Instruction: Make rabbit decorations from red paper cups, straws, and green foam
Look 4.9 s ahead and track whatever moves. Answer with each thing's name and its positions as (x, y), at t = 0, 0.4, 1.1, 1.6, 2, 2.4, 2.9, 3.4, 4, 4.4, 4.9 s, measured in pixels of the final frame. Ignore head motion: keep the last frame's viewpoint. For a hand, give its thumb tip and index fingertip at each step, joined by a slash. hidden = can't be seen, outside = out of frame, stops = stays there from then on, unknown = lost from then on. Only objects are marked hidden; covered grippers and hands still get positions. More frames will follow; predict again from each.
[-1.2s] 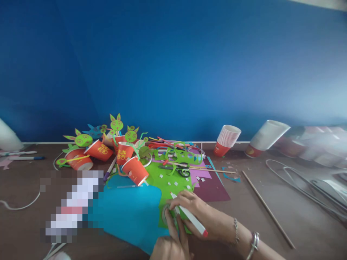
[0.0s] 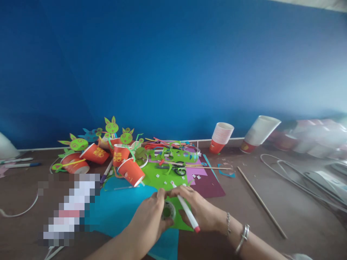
white marker with red end: (186, 209) (191, 253) (168, 257) (170, 256) (179, 253) (193, 240) (194, 225) (192, 210) (187, 196) (184, 194) (182, 192)
left hand: (168, 219)/(168, 196) (173, 226)/(166, 212) (171, 217)/(169, 209) (171, 216)/(169, 209) (174, 226)/(169, 209) (170, 222)/(168, 211) (169, 218)/(164, 213) (169, 220)/(163, 215) (168, 221)/(164, 213) stops
right hand: (181, 215)/(170, 199) (183, 240)/(183, 247) (166, 238)/(165, 250) (168, 236)/(167, 247) (176, 238)/(174, 247) (185, 235)/(180, 236) (187, 227)/(183, 226) (186, 219)/(183, 217) (182, 206)/(181, 204) (181, 203)/(181, 202) (180, 198)/(180, 199)

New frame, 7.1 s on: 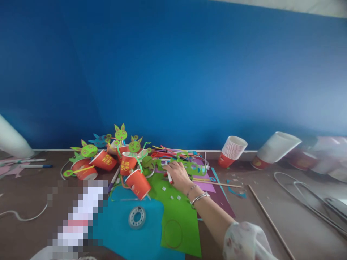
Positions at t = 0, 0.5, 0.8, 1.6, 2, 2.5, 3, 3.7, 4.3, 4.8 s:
white marker with red end: (169, 176) (169, 176) (163, 175) (187, 200) (191, 199) (191, 198) (190, 198) (216, 220) (215, 244) (208, 258)
clear tape roll: (137, 217) (137, 217) (137, 217) (155, 218) (189, 239) (189, 239) (189, 234) stops
red marker cap: hidden (160, 174) (158, 171) (177, 195) (179, 195) (178, 194) (178, 195) hidden hidden hidden
right hand: (172, 179)/(162, 170) (172, 181)/(160, 170) (166, 179)/(155, 169) (181, 200)/(175, 193) (183, 200)/(180, 194) (181, 200)/(179, 192) (180, 200)/(178, 190) (204, 214)/(205, 219) (206, 239)/(204, 241) (201, 246)/(198, 249)

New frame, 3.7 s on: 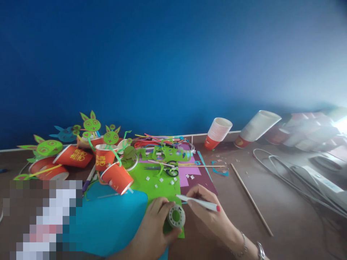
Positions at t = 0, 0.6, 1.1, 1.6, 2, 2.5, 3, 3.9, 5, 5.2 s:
white marker with red end: (200, 203) (197, 226) (191, 239) (186, 242) (174, 223) (185, 206) (190, 238) (195, 196) (194, 200) (194, 200)
clear tape roll: (176, 216) (176, 217) (176, 216) (176, 217) (171, 219) (176, 218) (176, 217) (177, 229) (176, 233) (176, 234)
left hand: (175, 231)/(176, 206) (183, 233)/(177, 208) (181, 230)/(176, 207) (171, 227)/(177, 210) (171, 225)/(174, 218) (177, 234)/(176, 213) (180, 232)/(177, 211) (177, 250)/(176, 221) (170, 246)/(178, 221) (169, 245)/(177, 221)
right hand: (187, 200)/(189, 203) (189, 221)/(187, 225) (184, 228)/(182, 232) (182, 227)/(183, 236) (177, 220)/(174, 221) (180, 208)/(182, 215) (182, 227)/(181, 232) (195, 192)/(193, 195) (192, 195)/(189, 200) (192, 195)/(189, 200)

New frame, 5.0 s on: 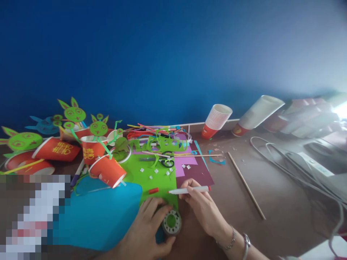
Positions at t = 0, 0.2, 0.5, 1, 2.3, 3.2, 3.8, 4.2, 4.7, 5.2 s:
white marker with red end: (190, 190) (190, 190) (189, 189) (189, 191) (189, 191) (187, 193) (189, 228) (182, 248) (170, 251) (169, 207)
clear tape roll: (171, 222) (172, 218) (171, 212) (171, 209) (167, 209) (163, 217) (166, 218) (162, 219) (157, 220) (155, 222)
left hand: (165, 234)/(174, 210) (164, 233)/(173, 210) (165, 232)/(172, 209) (164, 233)/(173, 208) (160, 233)/(167, 208) (164, 231)/(170, 211) (165, 228)/(169, 210) (165, 233)/(170, 212) (165, 235)/(170, 215) (164, 232)/(170, 211)
right hand: (188, 186)/(185, 191) (188, 185)/(185, 191) (188, 185)/(184, 192) (188, 188)/(183, 194) (187, 187)/(183, 193) (184, 190)/(181, 195) (181, 230)/(177, 230) (174, 234)/(170, 237) (170, 232)/(166, 238) (170, 210)/(169, 218)

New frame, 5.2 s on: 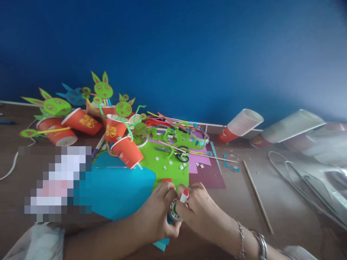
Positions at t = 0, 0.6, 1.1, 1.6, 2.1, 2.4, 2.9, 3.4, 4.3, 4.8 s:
white marker with red end: (183, 199) (194, 235) (214, 186) (192, 163) (189, 179) (182, 190) (183, 178) (191, 165) (189, 181) (187, 171)
clear tape roll: (176, 210) (178, 210) (181, 212) (183, 210) stops
red marker cap: (166, 181) (166, 181) (166, 181) (166, 181) (159, 170) (160, 173) (164, 180) (172, 165) hidden hidden
left hand: (173, 220)/(183, 203) (175, 224)/(180, 205) (174, 221)/(180, 201) (162, 186)/(168, 173) (159, 172)/(161, 173) (155, 176)/(159, 177) (166, 180)/(164, 183) (166, 178)/(166, 165) (171, 187)/(176, 186) (163, 169)/(166, 172)
right hand: (183, 202)/(183, 209) (186, 222)/(182, 227) (210, 180)/(209, 189) (191, 156)/(189, 164) (185, 177)/(182, 181) (176, 186)/(176, 189) (179, 175)/(178, 181) (187, 162)/(183, 165) (182, 174)/(183, 184) (185, 161)/(181, 171)

